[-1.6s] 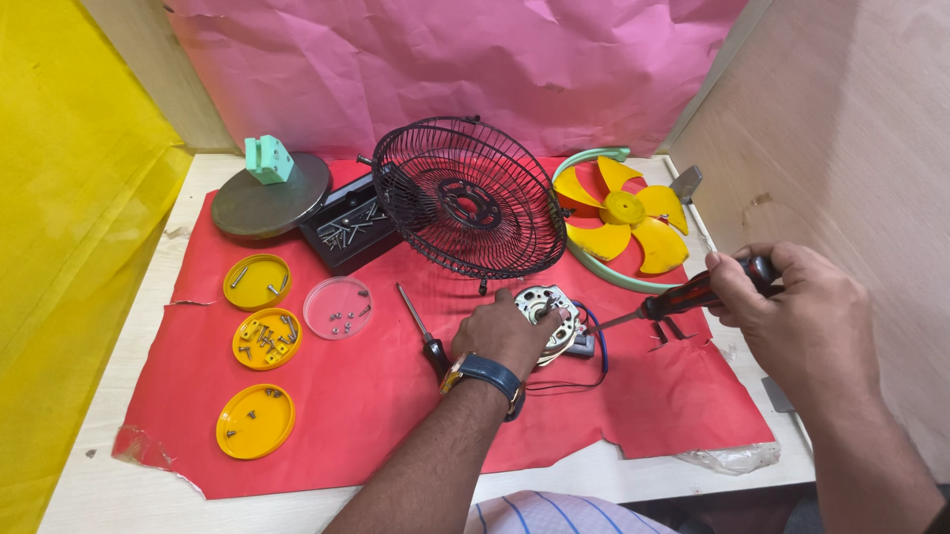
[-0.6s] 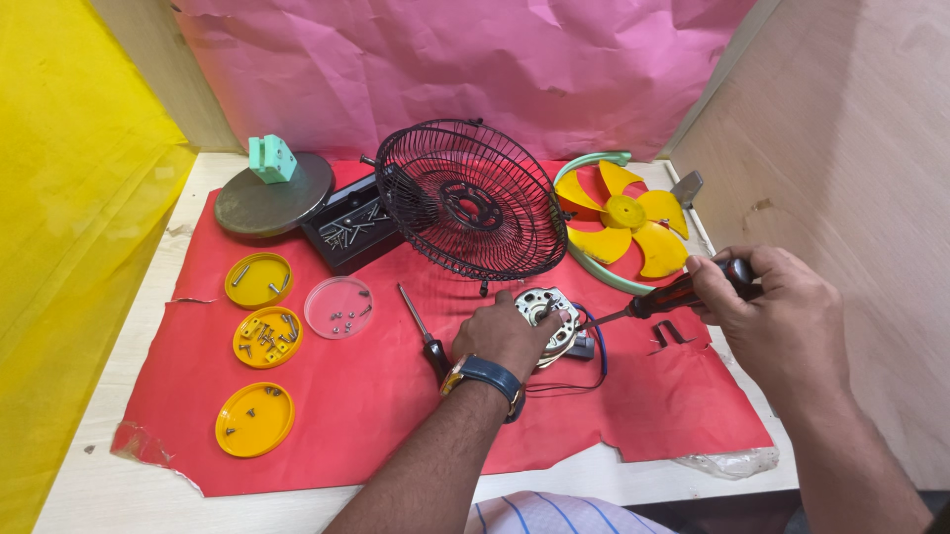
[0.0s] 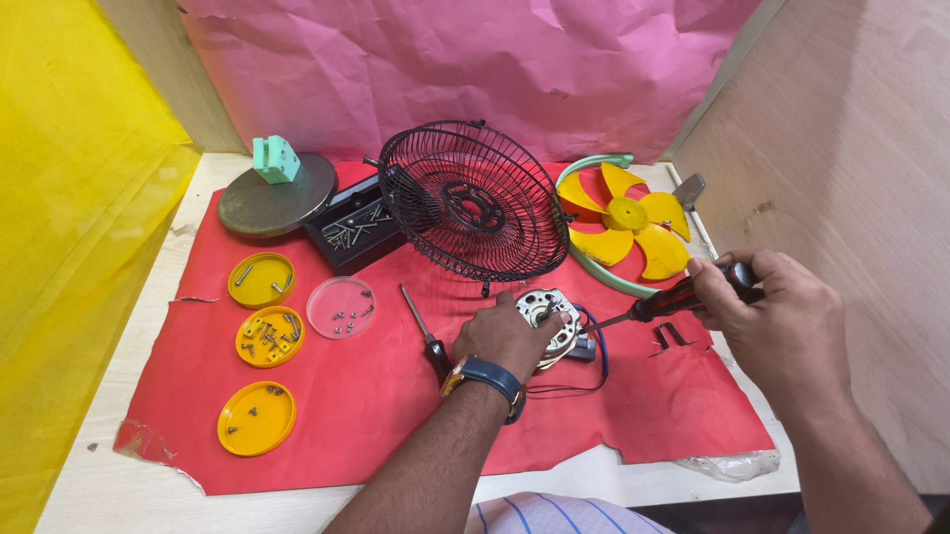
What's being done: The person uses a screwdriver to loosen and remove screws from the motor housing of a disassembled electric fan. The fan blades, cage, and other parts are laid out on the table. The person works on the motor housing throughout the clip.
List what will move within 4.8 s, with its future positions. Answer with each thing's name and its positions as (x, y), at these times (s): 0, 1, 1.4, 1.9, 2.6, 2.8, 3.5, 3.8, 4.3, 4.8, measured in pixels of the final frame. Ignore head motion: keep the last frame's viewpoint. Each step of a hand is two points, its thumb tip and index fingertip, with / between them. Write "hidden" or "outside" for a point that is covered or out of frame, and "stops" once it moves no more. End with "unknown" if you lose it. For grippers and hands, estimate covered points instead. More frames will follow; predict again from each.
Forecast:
red and black screwdriver: (667, 300) (665, 299) (649, 291) (649, 292) (643, 286) (657, 294) (644, 292) (650, 302) (649, 302) (657, 302)
right hand: (699, 266)/(717, 278) (694, 266)/(715, 279) (677, 259)/(673, 251) (660, 254)/(671, 251) (661, 265)/(665, 247) (692, 276)/(676, 242) (683, 265)/(664, 215) (671, 268)/(703, 282) (703, 272)/(686, 232) (687, 251)/(670, 268)

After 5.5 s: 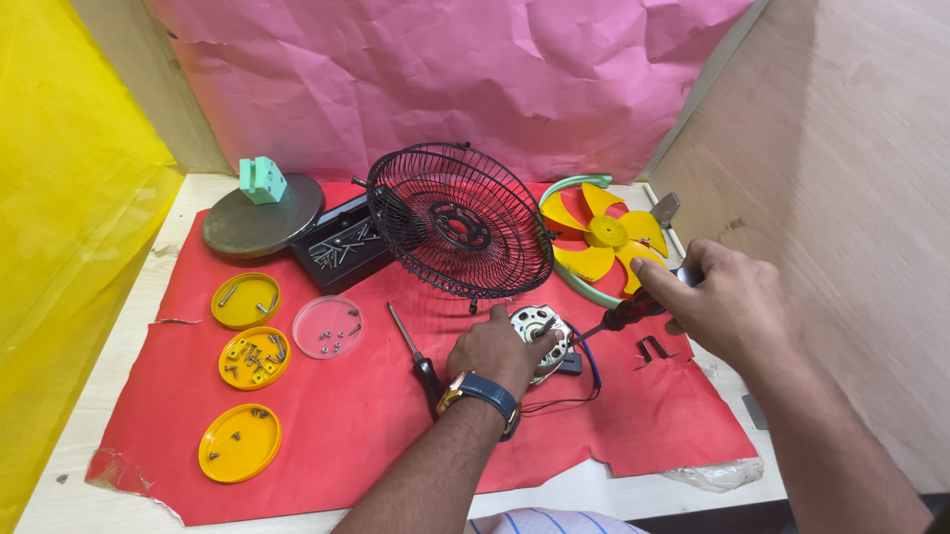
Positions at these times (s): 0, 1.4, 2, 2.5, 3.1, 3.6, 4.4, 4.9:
red and black screwdriver: (632, 309) (629, 312) (626, 303) (635, 301) (638, 304) (678, 304) (705, 322) (714, 322)
left hand: (560, 340)/(498, 317) (562, 338)/(498, 317) (562, 337)/(498, 316) (560, 337)/(495, 312) (559, 339)/(495, 310) (556, 343)/(503, 305) (553, 366)/(511, 302) (551, 378)/(507, 316)
right hand: (638, 268)/(678, 292) (652, 264)/(665, 276) (655, 265)/(643, 264) (688, 278)/(659, 265) (687, 276)/(661, 260) (745, 260)/(741, 267) (776, 272)/(769, 277) (788, 268)/(776, 272)

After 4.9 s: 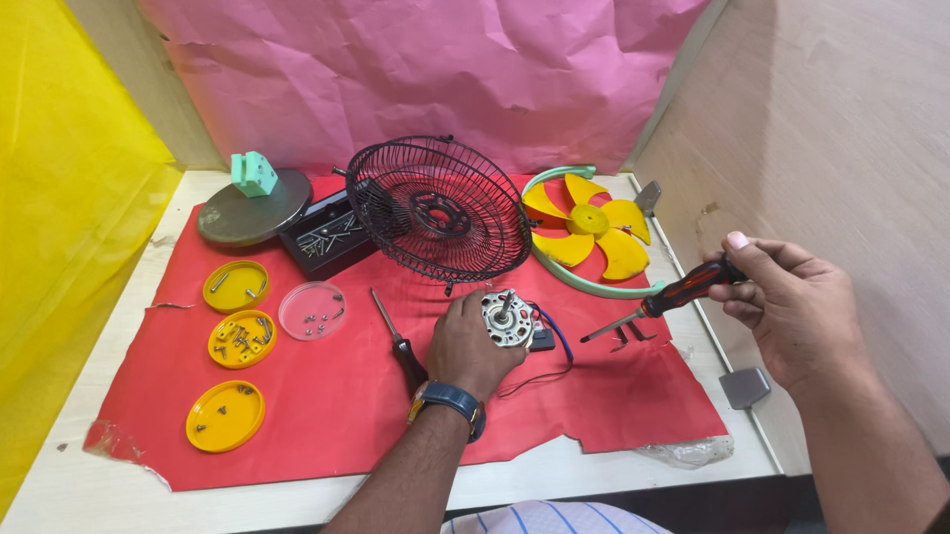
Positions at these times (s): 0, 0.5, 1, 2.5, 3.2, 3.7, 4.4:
red and black screwdriver: (675, 295) (645, 304) (620, 281) (625, 291) (608, 291) stops
left hand: (522, 349)/(484, 289) (528, 338)/(484, 314) (532, 345)/(495, 294) stops
right hand: (743, 242)/(735, 248) (699, 244)/(684, 242) (663, 241)/(656, 235) (672, 238)/(674, 252) (647, 242)/(651, 248) stops

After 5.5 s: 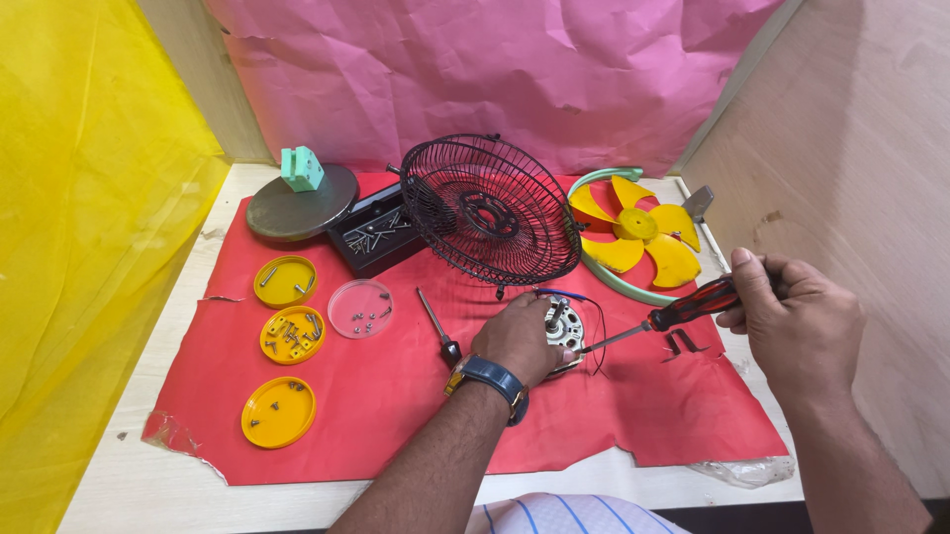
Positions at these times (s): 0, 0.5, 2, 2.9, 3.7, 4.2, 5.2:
red and black screwdriver: (680, 311) (678, 310) (639, 299) (640, 303) (653, 310) (651, 315) (652, 307)
right hand: (741, 254)/(739, 267) (739, 254)/(737, 265) (678, 268)/(659, 247) (684, 264)/(657, 252) (712, 271)/(678, 265) (677, 241)/(661, 258) (681, 242)/(693, 253)

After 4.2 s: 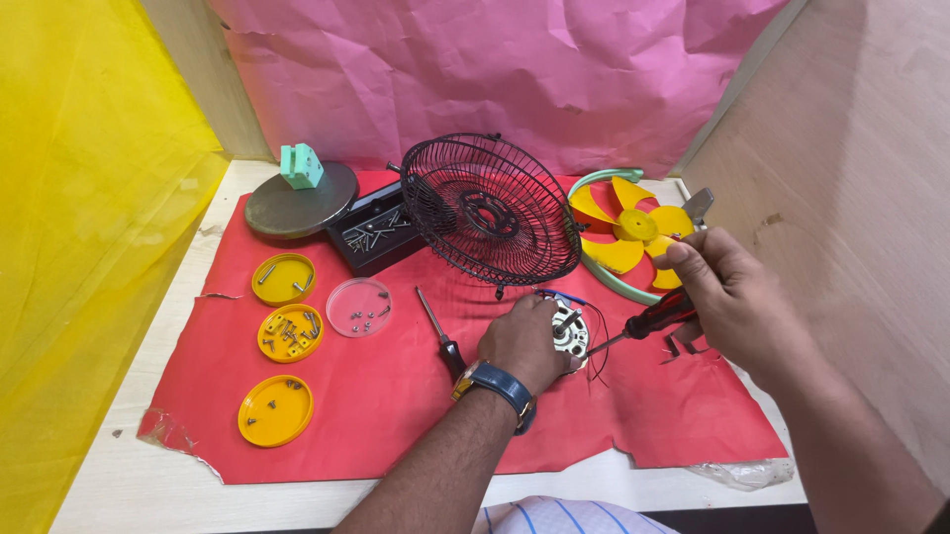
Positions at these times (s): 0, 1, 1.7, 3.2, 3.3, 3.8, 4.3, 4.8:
right hand: (680, 244)/(664, 261) (685, 244)/(695, 255) (676, 276)/(667, 269) (672, 245)/(660, 271) (691, 246)/(668, 276) (703, 273)/(701, 273) (677, 267)/(690, 268) (680, 249)/(658, 294)

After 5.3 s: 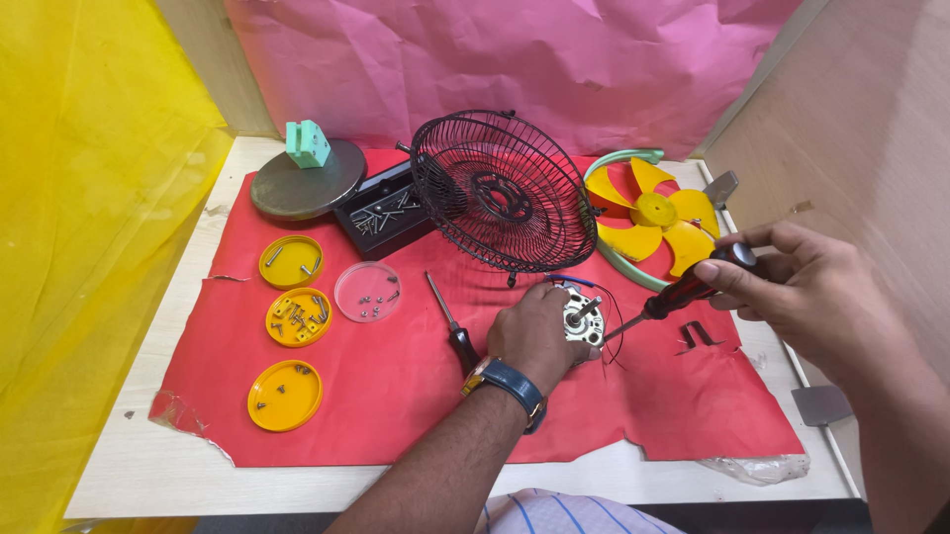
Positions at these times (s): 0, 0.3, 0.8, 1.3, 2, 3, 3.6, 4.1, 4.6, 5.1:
right hand: (703, 261)/(716, 248) (723, 253)/(727, 264) (768, 263)/(712, 258) (706, 247)/(733, 277) (770, 262)/(712, 252) (745, 252)/(706, 256) (703, 230)/(691, 248) (752, 281)/(701, 273) (713, 252)/(680, 268) (726, 259)/(693, 272)

